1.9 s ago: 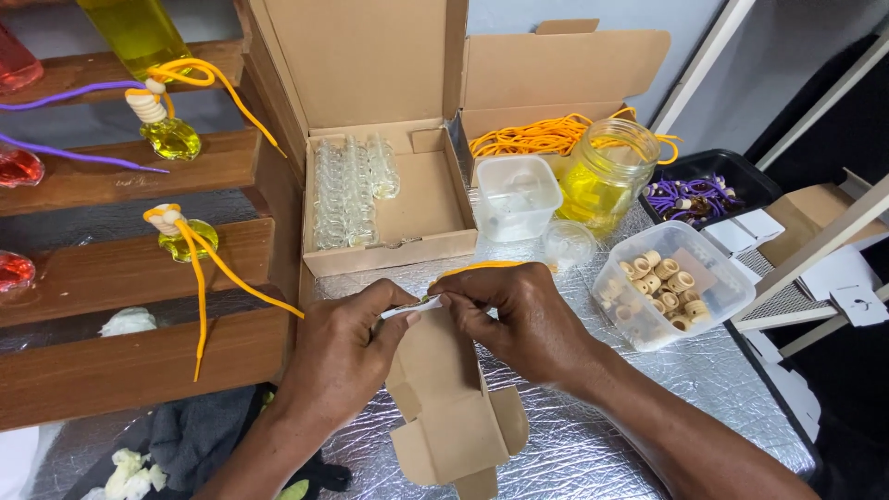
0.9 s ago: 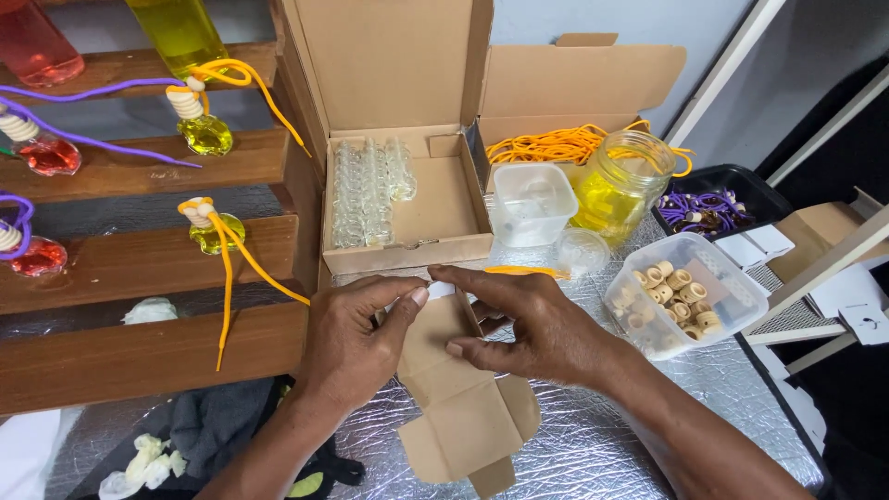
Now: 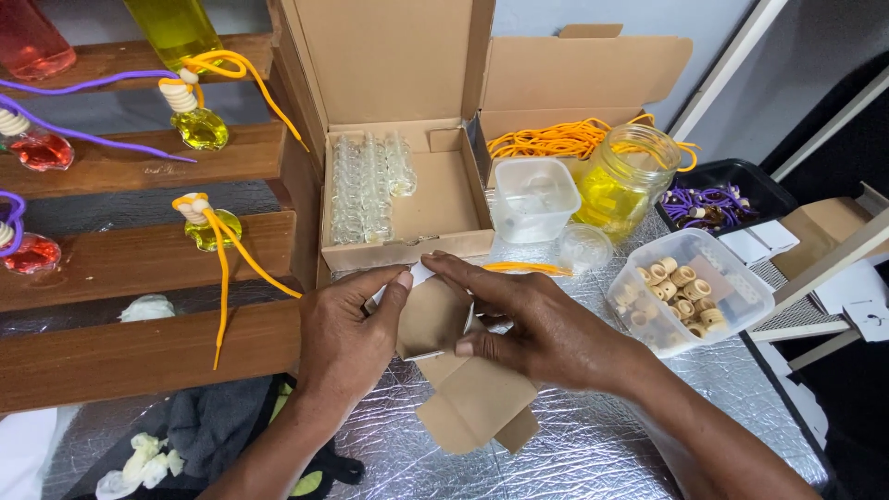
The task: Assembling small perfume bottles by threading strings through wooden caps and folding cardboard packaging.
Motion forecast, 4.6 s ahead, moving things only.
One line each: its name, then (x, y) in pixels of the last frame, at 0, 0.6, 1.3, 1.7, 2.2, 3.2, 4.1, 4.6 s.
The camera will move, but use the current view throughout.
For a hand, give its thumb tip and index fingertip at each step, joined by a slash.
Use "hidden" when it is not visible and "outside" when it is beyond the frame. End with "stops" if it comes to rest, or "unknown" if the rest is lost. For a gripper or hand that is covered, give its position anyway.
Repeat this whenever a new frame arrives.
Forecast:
small folding cardboard box, white outside and brown inside: (442, 340) (422, 295) (423, 280) (429, 273) (381, 214) (405, 229) (466, 257) (451, 261)
small yellow perfume bottle with wooden cap and orange cord: hidden hidden hidden hidden (442, 288) (460, 316) (435, 288) (417, 282)
left hand: (405, 277)/(413, 270) (372, 263)/(393, 271) (398, 287)/(382, 247) (414, 282)/(401, 239) (353, 245)/(327, 214) (373, 258)/(351, 218) (436, 295)/(428, 251) (416, 282)/(402, 243)
right hand: (457, 344)/(428, 259) (457, 336)/(448, 249) (437, 317)/(444, 247) (453, 310)/(447, 234) (523, 244)/(511, 247) (477, 350)/(457, 302) (444, 313)/(436, 271) (458, 327)/(501, 329)

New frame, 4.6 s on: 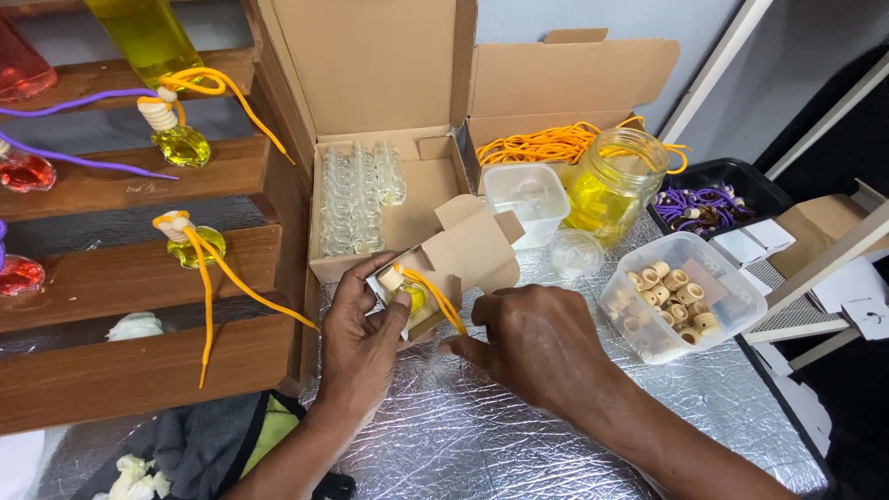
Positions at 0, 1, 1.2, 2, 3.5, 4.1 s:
small folding cardboard box, white outside and brown inside: (442, 271) (448, 272) (449, 274) (438, 277) (424, 274) (431, 265)
left hand: (407, 294)/(392, 254) (423, 311)/(410, 265) (425, 316)/(411, 267) (417, 300)/(395, 260) (401, 295)/(380, 276) (401, 293)/(384, 268)
right hand: (450, 338)/(494, 338) (449, 315)/(425, 304) (441, 318)/(428, 307) (419, 340)/(430, 341) (438, 303)/(434, 285) (447, 293)/(539, 189)

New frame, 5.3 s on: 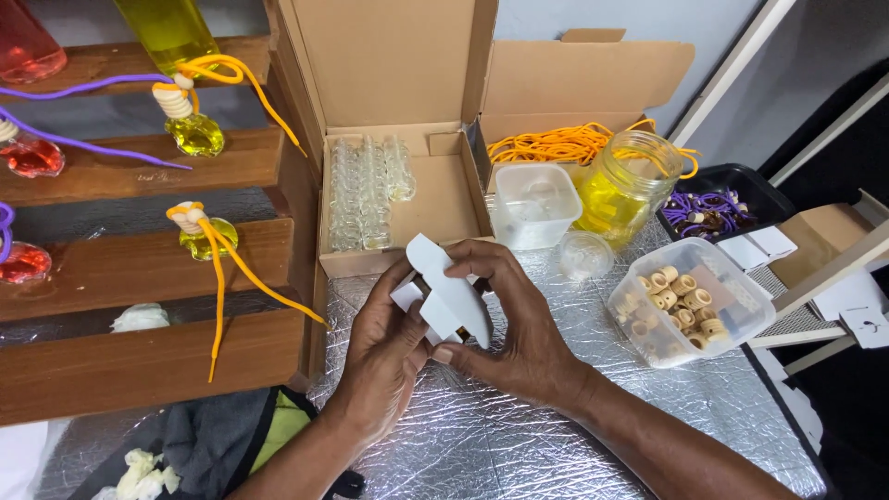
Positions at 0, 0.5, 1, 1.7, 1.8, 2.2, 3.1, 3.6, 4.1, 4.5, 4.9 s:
left hand: (422, 307)/(422, 250) (429, 308)/(439, 267) (420, 306)/(440, 277) (430, 304)/(443, 270) (429, 302)/(444, 269) (425, 302)/(442, 285) (421, 296)/(437, 275) (427, 298)/(441, 274) (429, 307)/(418, 264) (433, 309)/(427, 266) (431, 309)/(432, 274)
right hand: (437, 347)/(447, 272) (448, 307)/(436, 248) (459, 295)/(457, 257) (428, 338)/(433, 262) (428, 360)/(432, 255) (466, 359)/(448, 252) (469, 322)/(461, 247) (454, 338)/(447, 246) (428, 359)/(440, 247) (440, 304)/(431, 245) (449, 291)/(434, 246)

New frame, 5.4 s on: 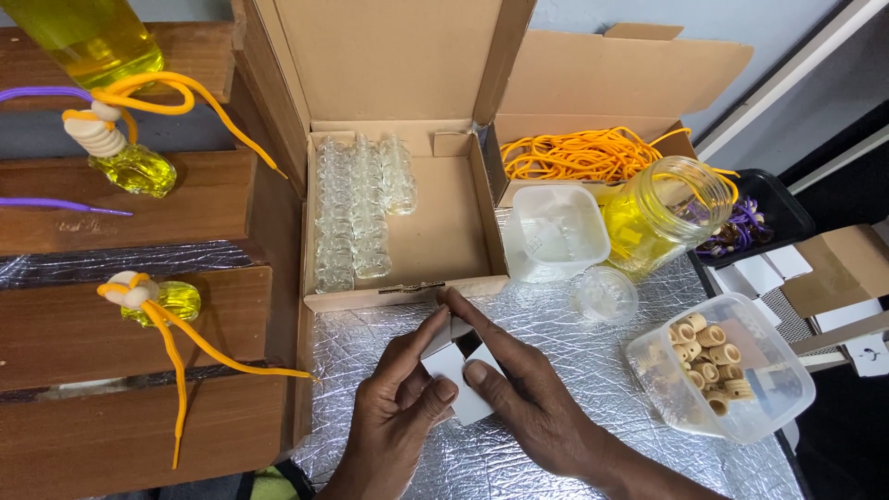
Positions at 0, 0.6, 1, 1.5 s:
small folding cardboard box, white outside and brown inside: (461, 372) (456, 377) (449, 386) (457, 350)
left hand: (451, 380)/(438, 310) (456, 391)/(441, 316) (452, 382)/(441, 312) (432, 371)/(416, 293)
right hand: (469, 365)/(452, 292) (433, 450)/(459, 305) (445, 416)/(440, 330) (452, 395)/(461, 318)

